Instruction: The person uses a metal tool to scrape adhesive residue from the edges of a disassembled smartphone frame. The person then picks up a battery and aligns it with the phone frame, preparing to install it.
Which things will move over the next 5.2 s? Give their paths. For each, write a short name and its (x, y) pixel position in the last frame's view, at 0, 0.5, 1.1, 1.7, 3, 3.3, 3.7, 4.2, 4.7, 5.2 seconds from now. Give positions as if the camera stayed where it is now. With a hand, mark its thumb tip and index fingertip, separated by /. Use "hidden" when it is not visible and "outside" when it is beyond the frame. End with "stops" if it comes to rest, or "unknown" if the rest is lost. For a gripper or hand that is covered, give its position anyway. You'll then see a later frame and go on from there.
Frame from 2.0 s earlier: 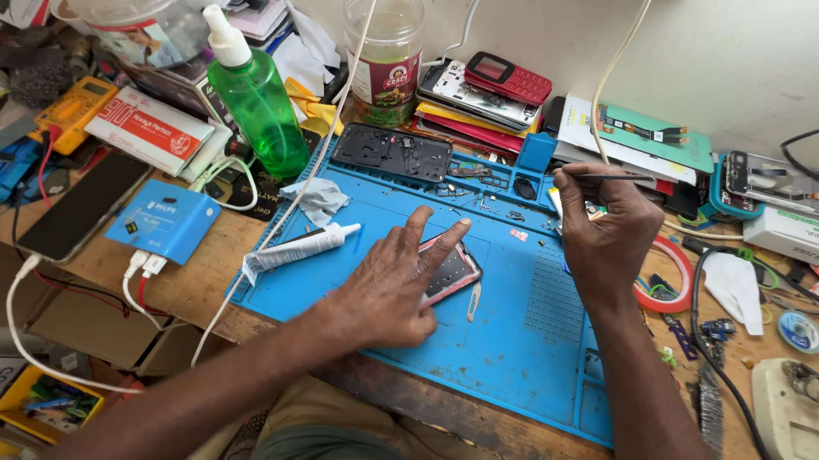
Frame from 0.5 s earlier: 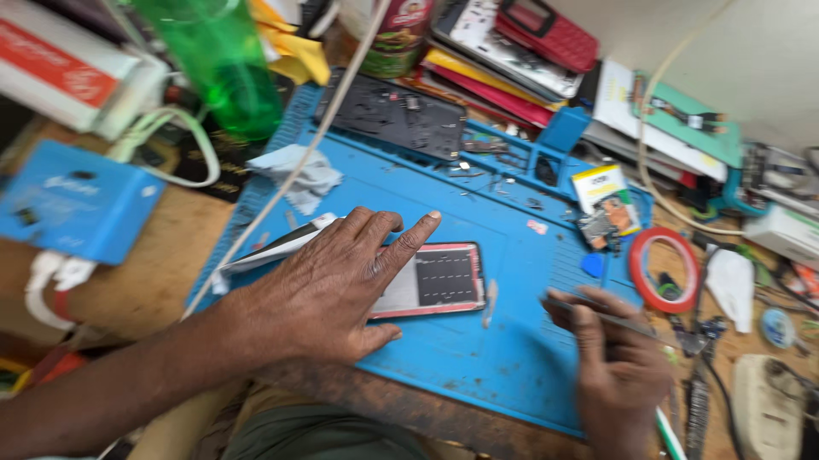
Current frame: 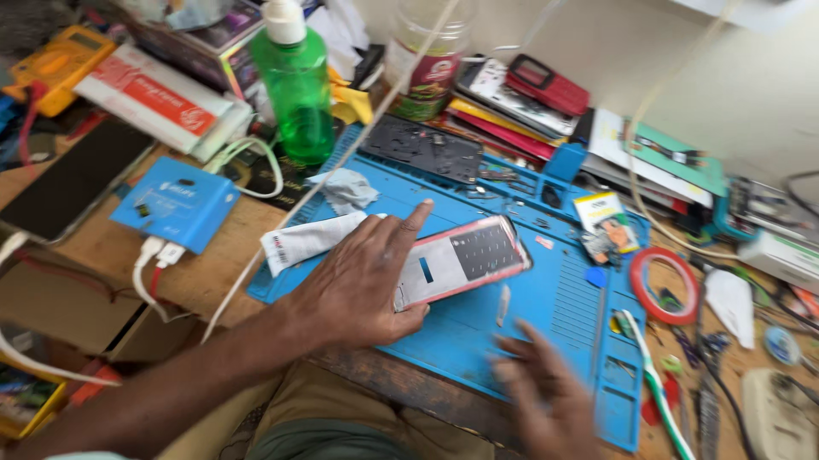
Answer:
smartphone frame with red adhesive edges: (461, 262) (482, 301) (422, 302) stops
white glue tube: (311, 240) (311, 240) (311, 240) (311, 240) (316, 193) (306, 203) stops
left hand: (418, 310)/(420, 199) (465, 391)/(423, 276) (382, 346)/(377, 229) (347, 321)/(344, 202) (320, 227)/(342, 183) (404, 332)/(426, 281) (417, 332)/(436, 277) (381, 337)/(396, 252) (388, 338)/(397, 254) (388, 316)/(398, 233)
right hand: (502, 360)/(517, 317) (512, 341)/(502, 302) (491, 266)/(480, 252) (506, 318)/(497, 289) (539, 353)/(514, 329) (534, 345)/(510, 314) (522, 340)/(516, 318) (530, 347)/(514, 316) (523, 338)/(511, 320) (524, 333)/(510, 312)

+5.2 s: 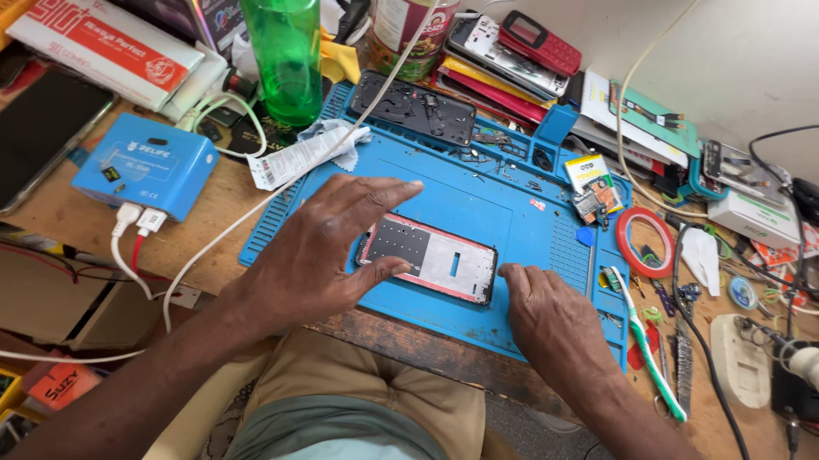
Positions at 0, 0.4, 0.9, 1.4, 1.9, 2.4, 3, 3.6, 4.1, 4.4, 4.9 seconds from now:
smartphone frame with red adhesive edges: (429, 258) (429, 258) (429, 258) (429, 258) (445, 260) stops
small metal scalpel blade: (515, 282) (515, 282) (561, 311) (547, 284) (533, 257) (519, 230) (512, 219) stops
left hand: (405, 270)/(418, 184) (489, 275)/(512, 264) (519, 287)/(518, 281) (490, 332)/(501, 260) (382, 294)/(394, 191) (405, 318)/(405, 220) (405, 317)/(406, 221) (405, 318)/(407, 222) (406, 318)/(408, 219) (402, 320)/(404, 224) (400, 320)/(402, 227)
right hand: (525, 291)/(511, 271) (534, 308)/(536, 276) (596, 351)/(617, 318) (581, 329)/(578, 326) (553, 290)/(558, 267) (529, 267)/(523, 254) stops

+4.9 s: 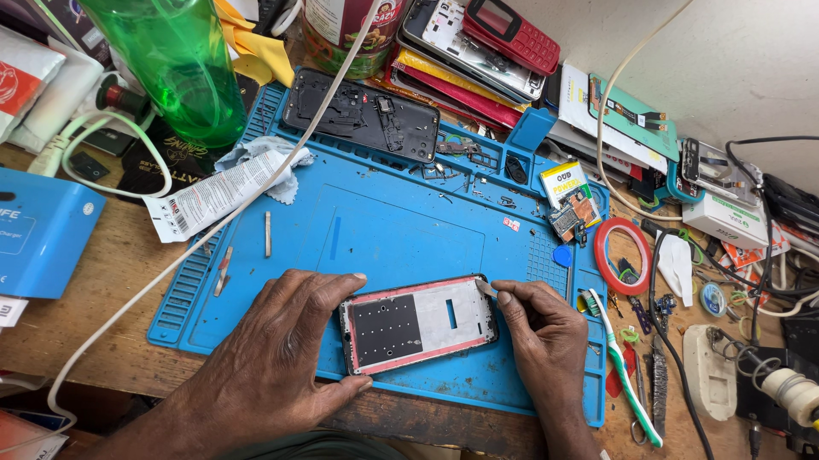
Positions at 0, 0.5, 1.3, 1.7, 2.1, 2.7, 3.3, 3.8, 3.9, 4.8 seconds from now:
smartphone frame with red adhesive edges: (418, 323) (417, 323) (417, 325) (418, 324) (419, 323) (419, 323) (418, 324) (431, 324) (438, 324) (435, 318)
left hand: (360, 391)/(355, 283) (361, 392)/(358, 283) (361, 390)/(360, 283) (363, 390)/(360, 284) (362, 389)/(361, 283) (365, 388)/(363, 281) (364, 391)/(362, 286) (420, 428)/(425, 315) (442, 407)/(445, 310) (442, 378)/(447, 304)

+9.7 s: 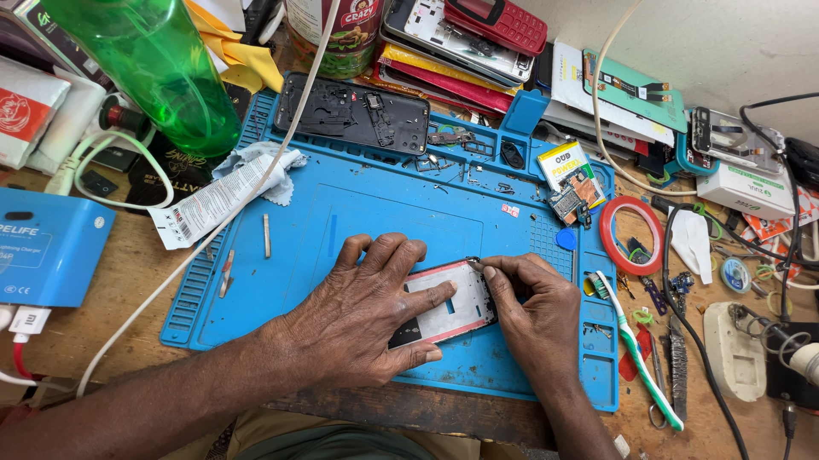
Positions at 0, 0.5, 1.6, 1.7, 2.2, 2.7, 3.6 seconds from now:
small metal scalpel blade: (476, 266) (479, 267) (478, 266) (489, 262) (520, 266) hidden hidden
left hand: (438, 364)/(447, 295) (439, 363)/(448, 296) (437, 364)/(446, 298) (438, 365)/(448, 295) (436, 367)/(441, 296) (430, 367)/(429, 301) (404, 392)/(391, 325)
right hand: (488, 271)/(483, 263) (491, 271)/(485, 263) (490, 269)/(484, 261) (500, 266)/(496, 251) (500, 287)/(505, 273) (465, 270)/(471, 266) (458, 270)/(466, 275)

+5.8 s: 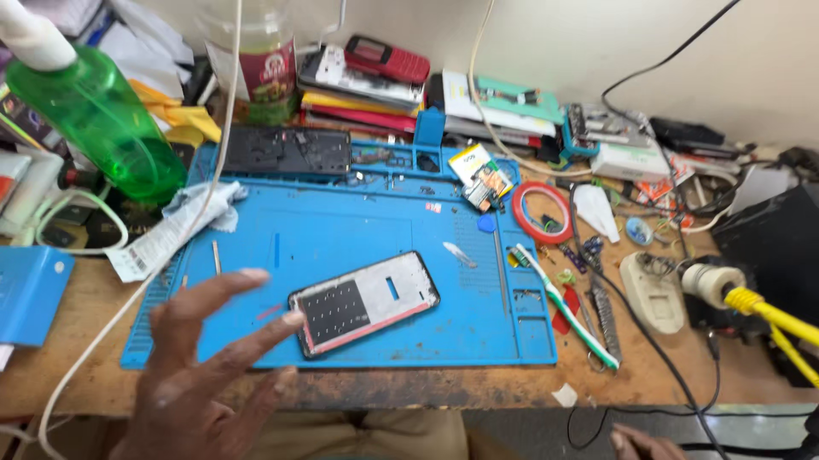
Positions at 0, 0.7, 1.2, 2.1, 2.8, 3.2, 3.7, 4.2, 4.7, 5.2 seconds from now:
smartphone frame with red adhesive edges: (363, 304) (363, 304) (363, 304) (342, 296) stops
small metal scalpel blade: (459, 254) (417, 251) (428, 243) (268, 282) (267, 277) stops
left hand: (287, 373)/(287, 324) (217, 394)/(197, 343) (285, 386)/(226, 276) (255, 344)/(252, 290) (252, 335)/(258, 280) stops

